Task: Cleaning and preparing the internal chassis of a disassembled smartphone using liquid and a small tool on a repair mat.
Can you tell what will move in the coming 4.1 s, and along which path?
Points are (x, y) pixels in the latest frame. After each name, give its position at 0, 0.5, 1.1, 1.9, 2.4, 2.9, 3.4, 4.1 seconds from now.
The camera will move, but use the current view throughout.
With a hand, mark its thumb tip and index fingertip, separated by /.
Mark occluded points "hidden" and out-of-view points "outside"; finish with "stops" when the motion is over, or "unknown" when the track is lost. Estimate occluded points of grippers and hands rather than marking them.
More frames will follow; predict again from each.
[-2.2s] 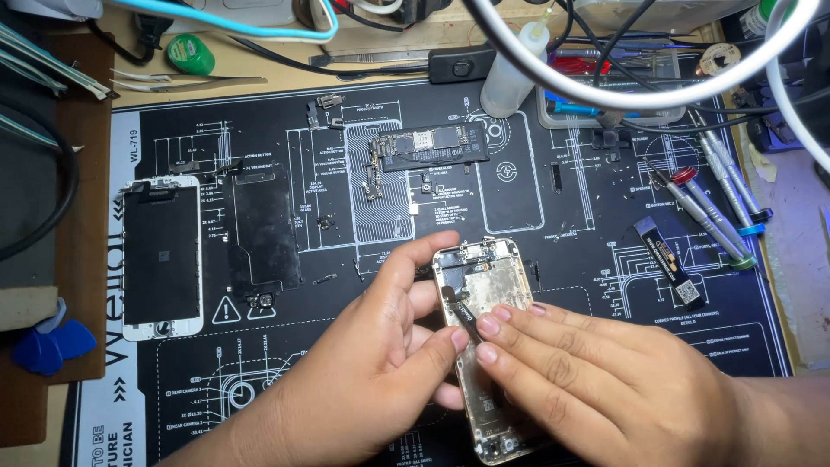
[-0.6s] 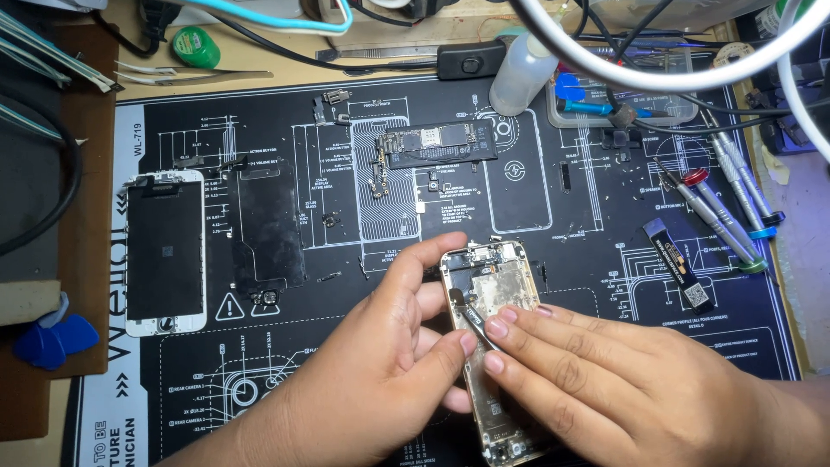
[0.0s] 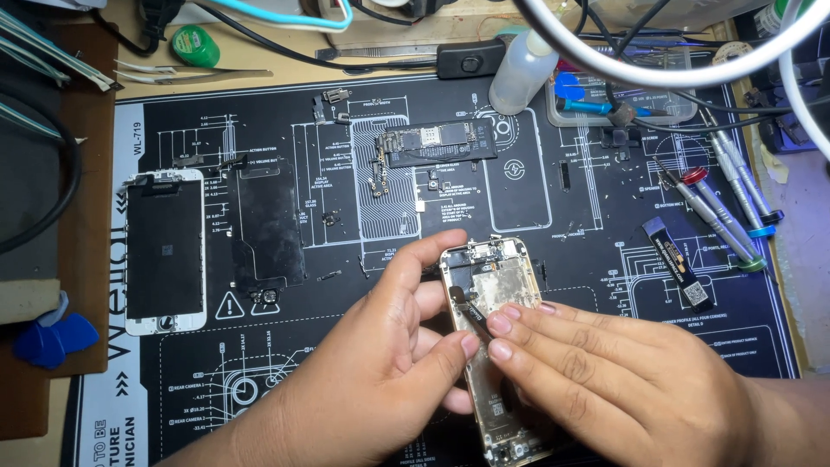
left hand: (479, 339)/(476, 237) (477, 337)/(474, 234) (477, 335)/(475, 237) (473, 332)/(474, 236) (477, 329)/(480, 237) (473, 318)/(475, 238) (471, 309)/(472, 236) (467, 307)/(473, 234)
right hand: (556, 407)/(501, 354) (543, 403)/(494, 356) (527, 393)/(485, 348) (521, 391)/(489, 346) (516, 400)/(488, 349) (522, 404)/(489, 352) (528, 414)/(489, 357) (512, 405)/(486, 355)

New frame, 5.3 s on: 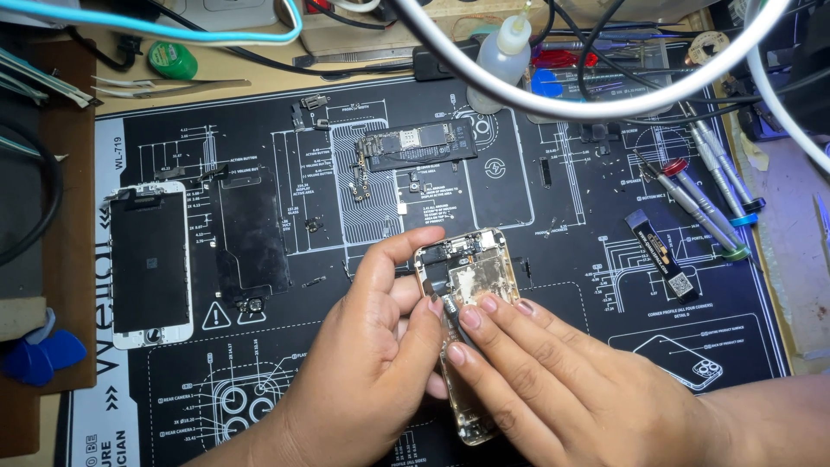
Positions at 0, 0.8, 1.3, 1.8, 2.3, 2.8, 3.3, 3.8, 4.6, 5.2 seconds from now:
gold smartphone chassis: (477, 335) (476, 345) (479, 350) (454, 343) (479, 372) (474, 375) (481, 383) (477, 382) (477, 386) (476, 389)
thin black pry tool: (456, 327) (444, 321) hidden (585, 273) (624, 289) (635, 280) (624, 268) stops
left hand: (442, 306)/(447, 238) (439, 303)/(451, 243) (431, 294)/(445, 241) (409, 292)/(433, 234) (446, 332)/(471, 282) (436, 338)/(456, 287) (451, 356)/(468, 286) (446, 355)/(454, 316) (437, 344)/(439, 349) (455, 340)/(445, 346)
right hand: (477, 399)/(460, 352) (520, 412)/(474, 356) (586, 451)/(548, 388) (617, 293)/(639, 291) (637, 304)/(666, 315) (646, 304)/(668, 291) (599, 322)/(644, 310) (507, 355)/(481, 297) (502, 355)/(482, 301) (502, 357)/(480, 305)

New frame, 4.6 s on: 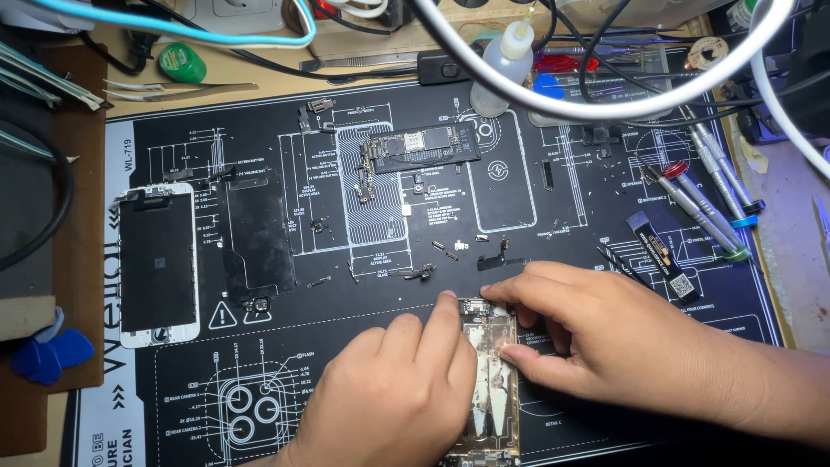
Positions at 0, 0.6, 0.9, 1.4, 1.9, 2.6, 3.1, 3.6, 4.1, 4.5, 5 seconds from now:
left hand: (440, 342)/(443, 348) (458, 337)/(449, 344) (457, 333)/(452, 324) (459, 330)/(451, 323) (462, 326)/(449, 329) (462, 321)/(447, 337) (452, 319)/(448, 329) (466, 330)/(461, 316) (464, 334)/(461, 316) (467, 328)/(458, 322) (466, 322)/(454, 328)

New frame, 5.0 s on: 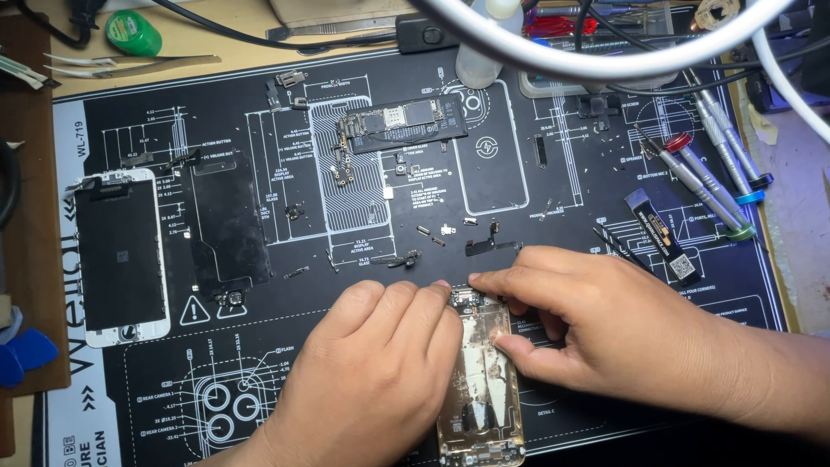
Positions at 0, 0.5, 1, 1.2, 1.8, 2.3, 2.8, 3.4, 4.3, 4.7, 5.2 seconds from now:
gold smartphone chassis: (476, 375) (478, 376) (477, 375) (477, 376) (479, 377) (479, 378) (475, 377) (476, 378) (444, 373) (409, 359) (407, 359)
left hand: (452, 315)/(439, 320) (445, 318)/(438, 320) (455, 316)/(444, 318) (457, 323)/(444, 312) (453, 318)/(441, 316) (457, 319)/(441, 317) (438, 349)/(408, 322) (430, 352)/(411, 354) (432, 334)/(443, 315) (433, 330)/(444, 323) (418, 344)/(432, 326)
right hand: (502, 340)/(470, 280) (502, 338)/(470, 282) (501, 339)/(470, 284) (503, 339)/(472, 284) (502, 341)/(470, 283) (501, 342)/(469, 284) (502, 340)/(472, 282) (499, 316)/(489, 289) (509, 386)/(462, 287) (510, 389)/(461, 316) (502, 382)/(463, 305)

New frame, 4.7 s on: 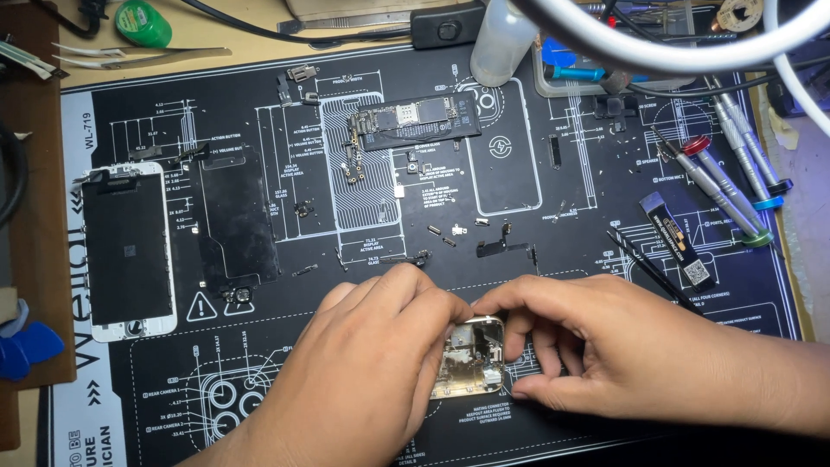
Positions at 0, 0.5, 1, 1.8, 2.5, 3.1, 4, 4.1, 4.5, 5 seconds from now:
left hand: (443, 333)/(454, 325) (428, 346)/(443, 329) (476, 335)/(459, 332) (460, 330)/(451, 337) (467, 336)/(456, 341) (470, 335)/(456, 339) (470, 335)/(458, 341) (470, 334)/(457, 340) (471, 337)/(457, 340) (446, 362)/(445, 335)
right hand: (519, 393)/(470, 318) (511, 386)/(472, 307) (509, 387)/(471, 311) (510, 386)/(471, 312) (512, 388)/(468, 310) (495, 405)/(476, 314) (493, 404)/(471, 310) (493, 404)/(471, 311) (496, 403)/(471, 310) (510, 402)/(472, 308)

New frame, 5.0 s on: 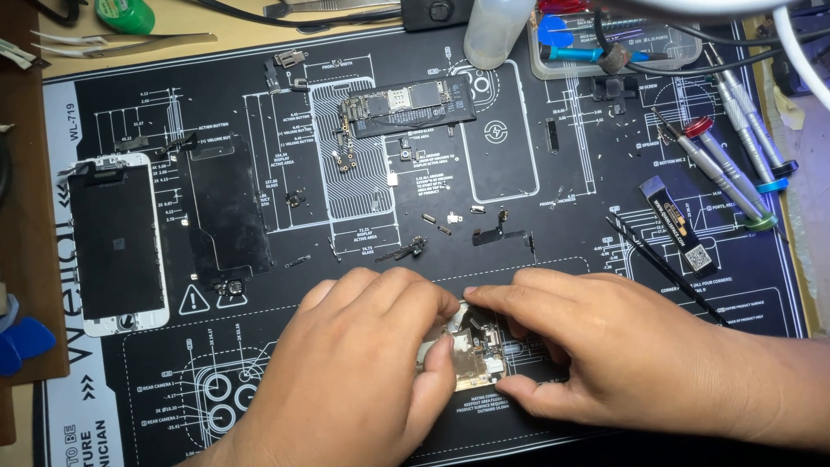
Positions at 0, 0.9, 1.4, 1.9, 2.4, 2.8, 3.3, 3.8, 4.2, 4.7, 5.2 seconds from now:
gold smartphone chassis: (418, 359) (439, 365) (463, 353) (461, 353) (473, 358) (473, 359) (478, 360) stops
left hand: (443, 349)/(442, 323) (482, 389)/(443, 275) (426, 326)/(434, 241) (424, 314)/(429, 311) (446, 300)/(440, 312) (457, 285)/(444, 300) (454, 287)/(444, 300) (460, 279)/(442, 307) (460, 276)/(440, 309) (442, 290)/(445, 290) (457, 293)/(445, 302)
right hand: (508, 390)/(470, 295) (507, 330)/(499, 304) (519, 292)/(501, 260) (499, 310)/(491, 257) (504, 308)/(494, 263) (505, 310)/(490, 262) stops

